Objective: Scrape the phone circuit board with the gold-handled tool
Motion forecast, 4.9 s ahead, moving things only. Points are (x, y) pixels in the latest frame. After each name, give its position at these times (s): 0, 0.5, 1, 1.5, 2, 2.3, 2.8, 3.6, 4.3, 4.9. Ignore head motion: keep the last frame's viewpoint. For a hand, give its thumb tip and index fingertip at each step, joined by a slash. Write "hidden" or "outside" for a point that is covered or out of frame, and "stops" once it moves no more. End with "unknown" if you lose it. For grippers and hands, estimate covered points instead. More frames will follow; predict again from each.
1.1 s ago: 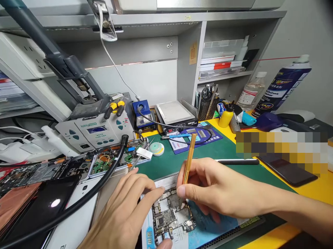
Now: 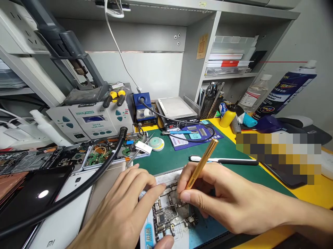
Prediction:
gold-handled scraping tool: (200, 167) (191, 164) (180, 162) (176, 162) (176, 164) (179, 165) (182, 163) (181, 163) (184, 162) (185, 162)
right hand: (182, 195)/(183, 197) (181, 202)/(182, 197) (177, 201)/(182, 196) (176, 203)/(180, 200) (178, 207)/(181, 203) (178, 211)/(183, 204) (178, 215)/(180, 199) (178, 216)/(179, 200) (182, 215)/(181, 198) (182, 216)/(183, 199)

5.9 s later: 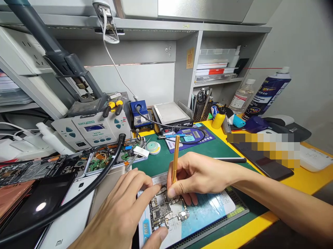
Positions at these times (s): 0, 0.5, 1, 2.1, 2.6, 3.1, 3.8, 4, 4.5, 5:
gold-handled scraping tool: (175, 162) (176, 161) (176, 157) (179, 161) (178, 161) (178, 162) (178, 165) (179, 167) (180, 169) (180, 170)
left hand: (157, 220)/(162, 192) (155, 220)/(161, 192) (155, 220)/(162, 190) (158, 218)/(164, 189) (162, 221)/(163, 189) (163, 222)/(164, 187) (160, 220)/(164, 192) stops
right hand: (169, 203)/(176, 195) (168, 203)/(175, 193) (168, 194)/(174, 188) (168, 200)/(175, 193) (167, 198)/(175, 192) (168, 193)/(175, 192) (171, 193)/(176, 196) (172, 196)/(178, 198) (172, 198)/(174, 201) (171, 199)/(172, 201)

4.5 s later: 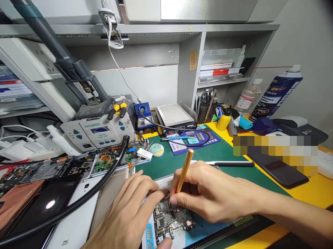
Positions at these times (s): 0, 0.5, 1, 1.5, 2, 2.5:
gold-handled scraping tool: (184, 173) (184, 174) (185, 166) (187, 155) (191, 148) (191, 148)
left hand: (163, 227)/(168, 197) (163, 227)/(168, 198) (162, 228)/(168, 195) (162, 231)/(169, 197) (155, 209)/(176, 205) (159, 214)/(176, 205)
right hand: (175, 203)/(178, 206) (175, 204)/(176, 207) (174, 198)/(177, 198) (168, 188)/(180, 183) (172, 177)/(183, 176) (177, 177)/(184, 175)

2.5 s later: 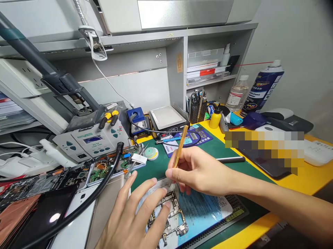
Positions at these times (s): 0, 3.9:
gold-handled scraping tool: (179, 150) (189, 153)
phone circuit board: (168, 218) (170, 229)
left hand: (152, 217)/(168, 207) (177, 202)/(165, 198)
right hand: (165, 179)/(173, 177) (174, 193)/(176, 186)

